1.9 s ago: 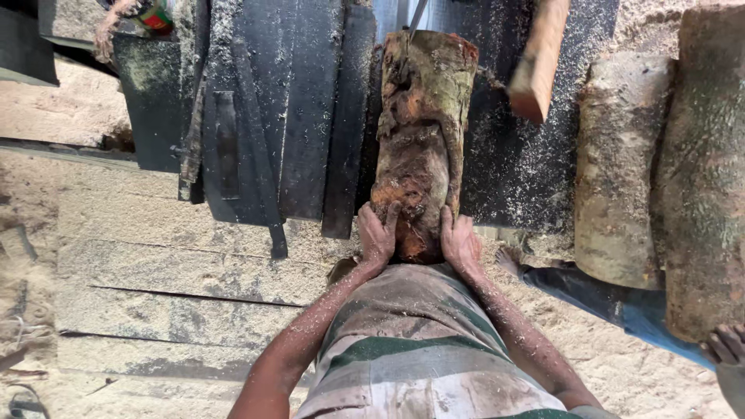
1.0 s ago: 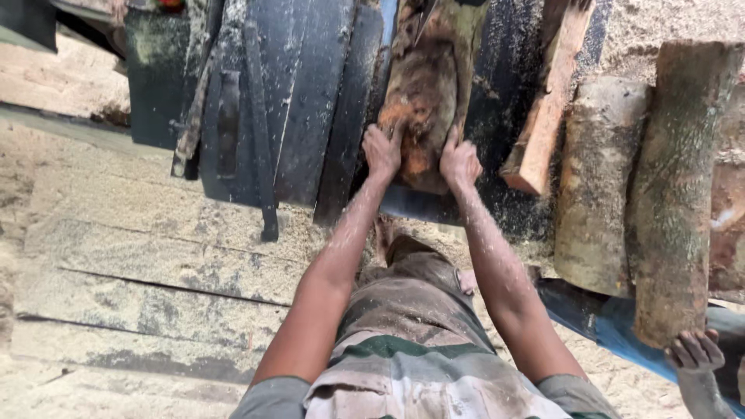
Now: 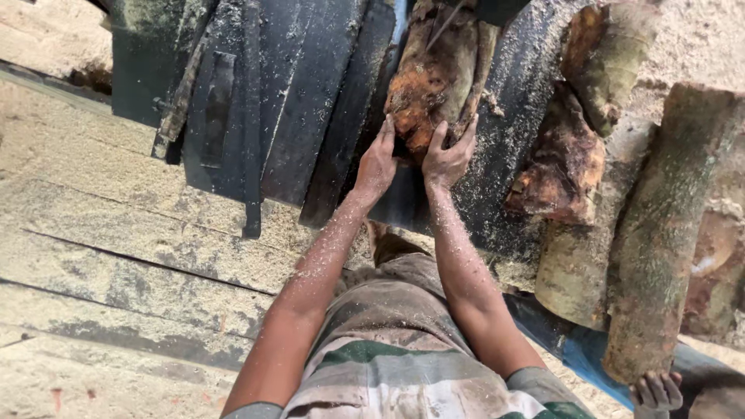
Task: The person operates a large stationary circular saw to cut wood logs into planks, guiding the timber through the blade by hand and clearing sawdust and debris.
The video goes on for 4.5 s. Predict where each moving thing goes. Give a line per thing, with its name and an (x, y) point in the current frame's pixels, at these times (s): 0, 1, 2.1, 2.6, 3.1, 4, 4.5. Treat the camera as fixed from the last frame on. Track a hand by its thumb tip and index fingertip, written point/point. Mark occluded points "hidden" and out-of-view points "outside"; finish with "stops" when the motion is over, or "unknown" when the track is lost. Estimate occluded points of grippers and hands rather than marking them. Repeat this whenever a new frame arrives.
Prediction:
thick knotty log: (440, 58) outside outside (488, 163) (500, 156) (474, 158) (412, 214)
long dark guide strip: (347, 114) (347, 114) (347, 114) (357, 132) (354, 187) (370, 99) (370, 99)
left hand: (389, 152)/(386, 111) (332, 266)/(319, 251) (345, 270)/(333, 260) (331, 241)/(328, 242) (327, 279)/(293, 274) (426, 228)/(412, 231) (354, 289)/(340, 277)
right hand: (448, 120)/(482, 113) (501, 31)/(537, 25) (510, 164)/(531, 151) (451, 215)/(519, 203) (460, 213)/(527, 204) (468, 215)/(489, 209) (398, 268)/(423, 259)

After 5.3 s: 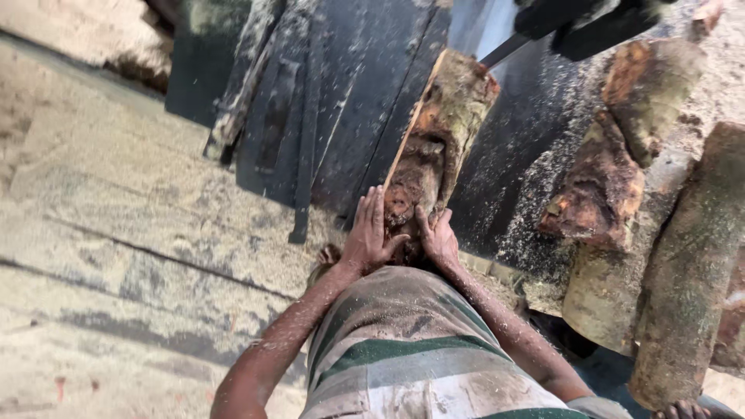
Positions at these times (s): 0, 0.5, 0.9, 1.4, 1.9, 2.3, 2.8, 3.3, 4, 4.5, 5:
thick knotty log: (433, 151) (456, 96) (457, 98) (465, 69) (465, 35) hidden hidden hidden hidden hidden hidden
long dark guide strip: (402, 105) (402, 105) (402, 105) (402, 105) (402, 105) (402, 105) (385, 125) (375, 135) stops
narrow wood slab with bark: hidden hidden hidden hidden hidden hidden hidden hidden (546, 99) (487, 214) (476, 212)
left hand: (402, 234)/(375, 190) (433, 152)/(411, 109) (389, 198)/(401, 159) (405, 135)/(424, 99) (412, 185)/(406, 164) (337, 255)/(335, 254) (315, 240)/(330, 247) (312, 313)/(303, 326) (314, 272)/(308, 274) (360, 277)/(354, 279) (421, 265)/(412, 266)
right hand: (419, 206)/(440, 209) (449, 135)/(469, 144) (458, 183)/(461, 170) (472, 136)/(476, 125) (509, 40)/(525, 31) (451, 153)/(464, 144) (366, 169)/(388, 152) (394, 214)/(392, 211) (503, 192)/(527, 184) (465, 281)/(488, 275) (434, 239)/(487, 238)

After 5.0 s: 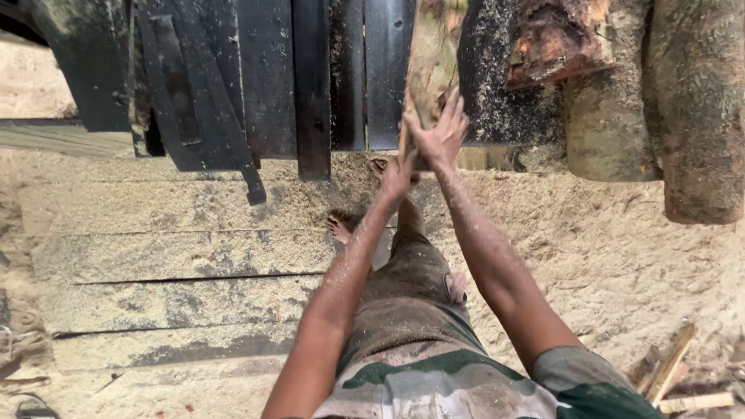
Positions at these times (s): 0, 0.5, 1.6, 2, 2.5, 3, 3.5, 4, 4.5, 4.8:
narrow wood slab with bark: (432, 70) (380, 126) outside outside outside outside outside outside stops
left hand: (408, 154)/(404, 164) (380, 228)/(374, 228) (367, 140)/(353, 97) (358, 112)/(345, 74) (358, 93)/(349, 50) (373, 116)/(353, 99) (337, 245)/(320, 247) (371, 278)/(367, 278) (342, 254)/(340, 250) (345, 267)/(344, 267)
right hand: (406, 120)/(457, 94) (395, 198)/(412, 171) (392, 78)/(406, 56) (386, 52)/(398, 34) (388, 26)/(400, 8) (394, 4)/outside outside (431, 4)/outside outside outside

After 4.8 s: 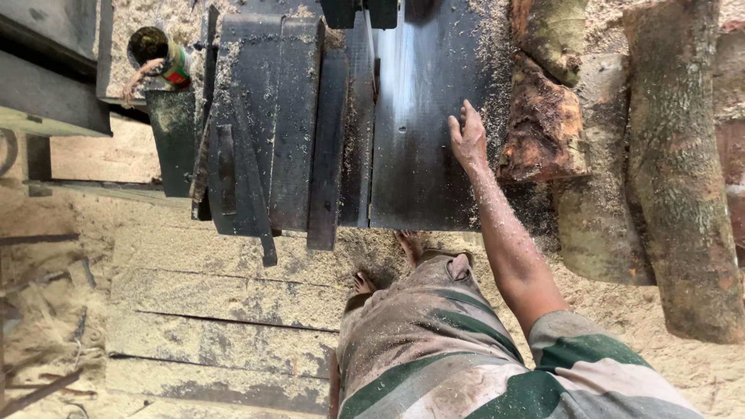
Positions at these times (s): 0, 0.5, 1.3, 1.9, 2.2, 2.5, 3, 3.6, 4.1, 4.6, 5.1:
narrow wood slab with bark: outside outside outside (469, 96) (460, 155) (462, 234) (463, 253) (476, 233) (486, 254) (482, 252) (480, 251)
left hand: (348, 336)/(349, 336) (335, 325)/(333, 328) (341, 327)/(342, 325) (345, 327)/(344, 323) (344, 314)/(338, 313) (359, 296)/(353, 288) (440, 209)/(435, 206) (451, 187)/(436, 188) (455, 175)/(433, 180) (439, 173)/(435, 181) (443, 177)/(435, 185)
right hand: (453, 118)/(469, 100) (468, 126)/(480, 111) (468, 125)/(479, 111) (447, 175)/(496, 142) (467, 221)/(485, 195) (474, 307)/(475, 287) (458, 348)/(478, 317) (458, 349)/(477, 317) (465, 339)/(481, 309) stops

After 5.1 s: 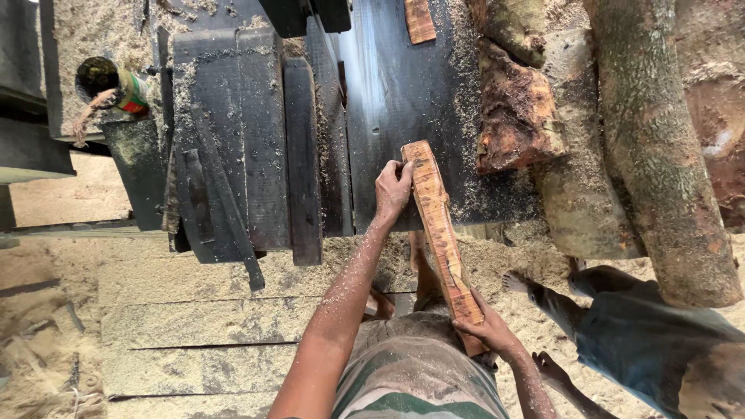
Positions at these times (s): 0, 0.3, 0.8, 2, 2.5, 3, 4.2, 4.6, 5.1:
narrow wood slab with bark: (442, 244) (443, 245) (437, 235) (404, 213) (395, 182) (404, 178) (344, 203) (338, 178) (331, 145)
left hand: (410, 161)/(405, 171) (411, 202)/(408, 206) (419, 260)/(411, 264) (426, 251)/(438, 264) (412, 228)/(406, 224) (403, 264)/(396, 262) (348, 275)/(363, 284) (341, 245)/(357, 260) (339, 228)/(356, 240)
right hand: (455, 324)/(475, 288) (456, 323)/(474, 288) (456, 318)/(471, 284) (448, 301)/(465, 253) (441, 255)/(453, 215) (454, 263)/(462, 212) (370, 278)/(387, 241) (361, 246)/(377, 209) (365, 236)/(372, 197)

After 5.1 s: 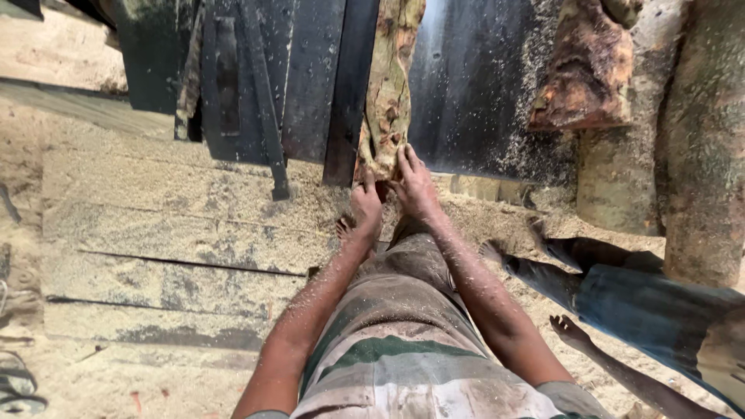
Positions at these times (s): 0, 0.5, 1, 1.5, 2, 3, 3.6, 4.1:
narrow wood slab with bark: (390, 81) (388, 26) outside outside hidden hidden hidden hidden
gnarled reddish log piece: (585, 52) (585, 52) (585, 52) (596, 45) (470, 162) (408, 139) (416, 97) (420, 54)
left hand: (366, 175)/(377, 192) (371, 100)/(382, 124) (390, 25)/(398, 48) (359, 222)/(364, 230) (385, 227)/(374, 221) (389, 218)/(378, 214) (392, 217)/(376, 175) (388, 170)/(384, 128)
right hand: (389, 189)/(405, 150) (397, 120)/(410, 86) (524, 178)/(528, 165) (548, 118)/(538, 128) (431, 254)/(416, 259) (409, 254)/(435, 191) (422, 220)/(440, 156) (429, 178)/(448, 112)

